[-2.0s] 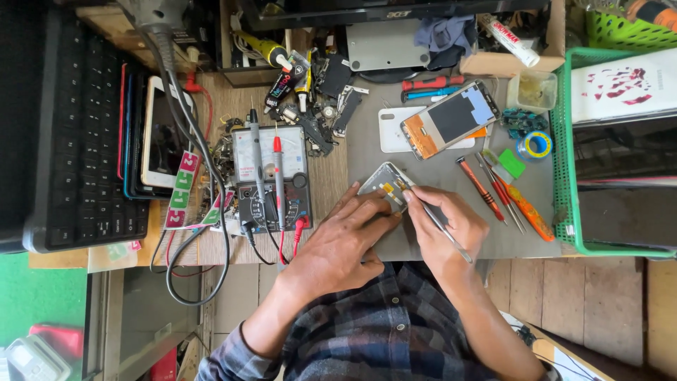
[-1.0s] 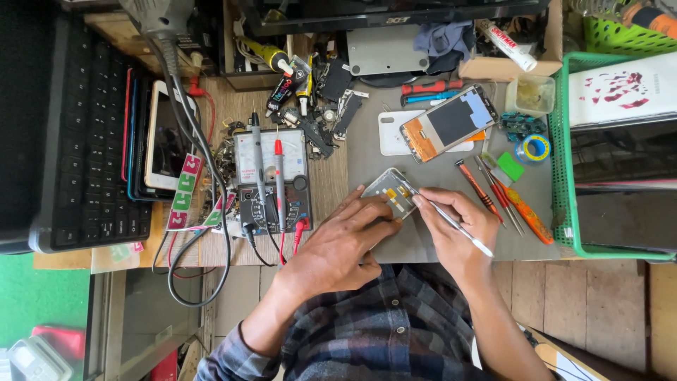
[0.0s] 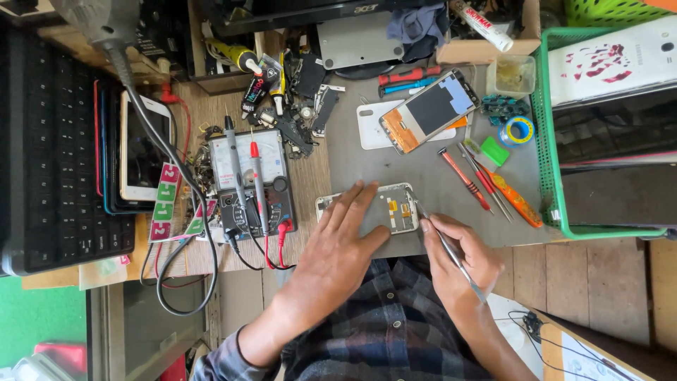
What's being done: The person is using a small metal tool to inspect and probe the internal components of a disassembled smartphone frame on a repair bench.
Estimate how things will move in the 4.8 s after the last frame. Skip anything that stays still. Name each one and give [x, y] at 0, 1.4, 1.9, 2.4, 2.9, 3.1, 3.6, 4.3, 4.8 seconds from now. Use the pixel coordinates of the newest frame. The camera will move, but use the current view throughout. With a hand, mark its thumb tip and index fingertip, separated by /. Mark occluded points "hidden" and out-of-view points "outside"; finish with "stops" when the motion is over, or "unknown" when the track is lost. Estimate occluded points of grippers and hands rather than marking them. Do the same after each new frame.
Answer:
left hand: [365, 240]/[374, 239] [381, 243]/[388, 232] stops

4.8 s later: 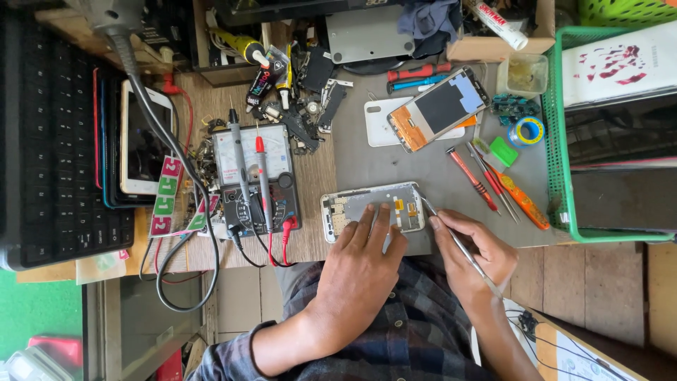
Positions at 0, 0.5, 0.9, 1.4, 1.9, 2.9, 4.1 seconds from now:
thin silver metal scraper tool: [458, 241] [470, 224] [466, 227] [477, 227] [475, 225] [471, 234] [488, 243]
left hand: [386, 242]/[393, 231] [385, 241]/[393, 231] [386, 240]/[393, 233] [383, 244]/[393, 232] [387, 242]/[393, 232] [384, 241]/[392, 232] [368, 245]/[386, 237]
right hand: [434, 221]/[441, 214] [440, 213]/[444, 203] [437, 217]/[440, 205] [446, 215]/[449, 203] [443, 212]/[446, 202] [438, 218]/[445, 207] [450, 226]/[457, 217]

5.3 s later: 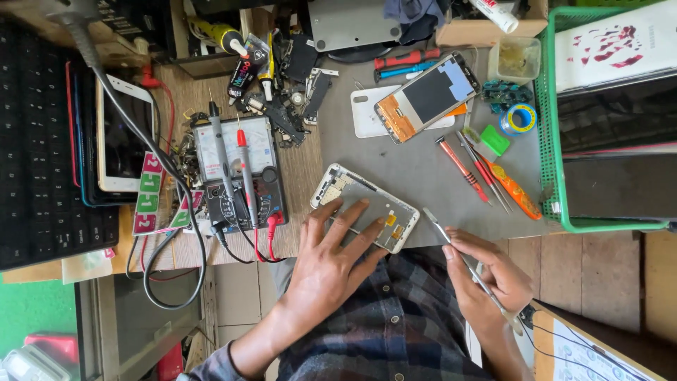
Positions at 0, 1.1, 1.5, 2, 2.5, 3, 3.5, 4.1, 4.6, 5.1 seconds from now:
thin silver metal scraper tool: [472, 271] [464, 275] [464, 271] [462, 267] [465, 273] [476, 280] [460, 275] [459, 276] [460, 275] [457, 263]
right hand: [447, 244]/[453, 237] [436, 245]/[441, 243] [430, 244]/[437, 236] [431, 242]/[435, 235] [436, 247]/[440, 239] [452, 247]/[458, 245] [429, 249]/[438, 242] [430, 247]/[436, 243] [434, 244]/[439, 241] [428, 239]/[433, 232]

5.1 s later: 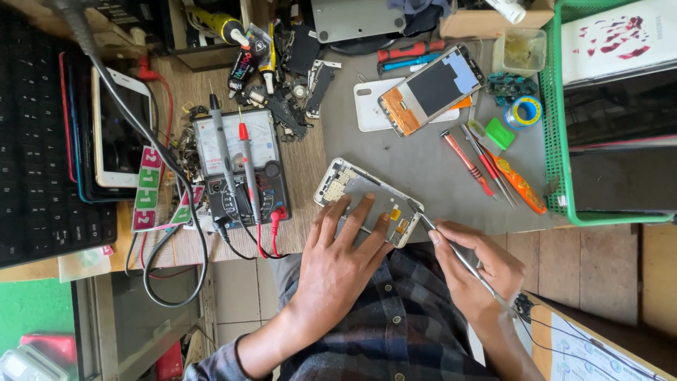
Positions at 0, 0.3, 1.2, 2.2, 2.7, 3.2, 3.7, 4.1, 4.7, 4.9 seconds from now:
thin silver metal scraper tool: [462, 258] [453, 257] [469, 263] [468, 263] [461, 255] [455, 256] [432, 247] [426, 243] [429, 244] [415, 234]
right hand: [433, 235]/[438, 227] [428, 233]/[434, 228] [436, 237]/[443, 233] [431, 234]/[440, 230] [431, 232]/[438, 228] [425, 230]/[432, 228] [405, 220]/[413, 218] [401, 217]/[407, 215] [402, 220]/[411, 215] [389, 209]/[396, 208]

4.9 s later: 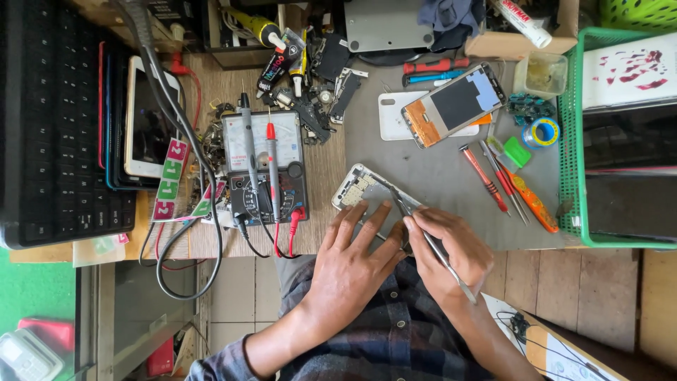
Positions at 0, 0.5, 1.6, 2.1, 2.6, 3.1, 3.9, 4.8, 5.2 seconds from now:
thin silver metal scraper tool: [433, 243] [429, 245] [419, 235] [429, 241] [418, 233] [411, 228] [407, 224] stops
right hand: [408, 217]/[416, 216] [407, 218]/[415, 216] [394, 207]/[400, 207] [400, 214]/[408, 211] [391, 210]/[400, 205] [383, 201]/[389, 198] [379, 198]/[385, 195] stops

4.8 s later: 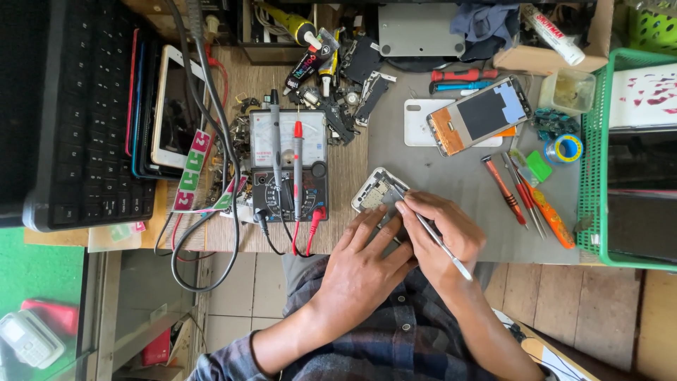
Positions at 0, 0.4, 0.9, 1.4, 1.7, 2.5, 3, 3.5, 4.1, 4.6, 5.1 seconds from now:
thin silver metal scraper tool: [429, 230] [427, 229] [429, 227] [433, 227] [432, 228] [434, 226] [442, 219] [446, 203] [455, 193] [456, 180] [452, 188]
left hand: [415, 254]/[407, 243] [414, 254]/[408, 240] [415, 252]/[407, 241] [416, 253]/[407, 242] [415, 253]/[407, 241] [414, 254]/[407, 242] [414, 257]/[412, 239] [416, 254]/[420, 233] stops
right hand: [399, 204]/[407, 201] [397, 203]/[404, 201] [397, 201]/[405, 198] [401, 203]/[408, 198] [399, 204]/[406, 199] [401, 202]/[407, 196] [407, 200]/[409, 193] [411, 193]/[411, 188] [415, 187]/[413, 181] [409, 181]/[411, 176] [406, 187]/[407, 181]

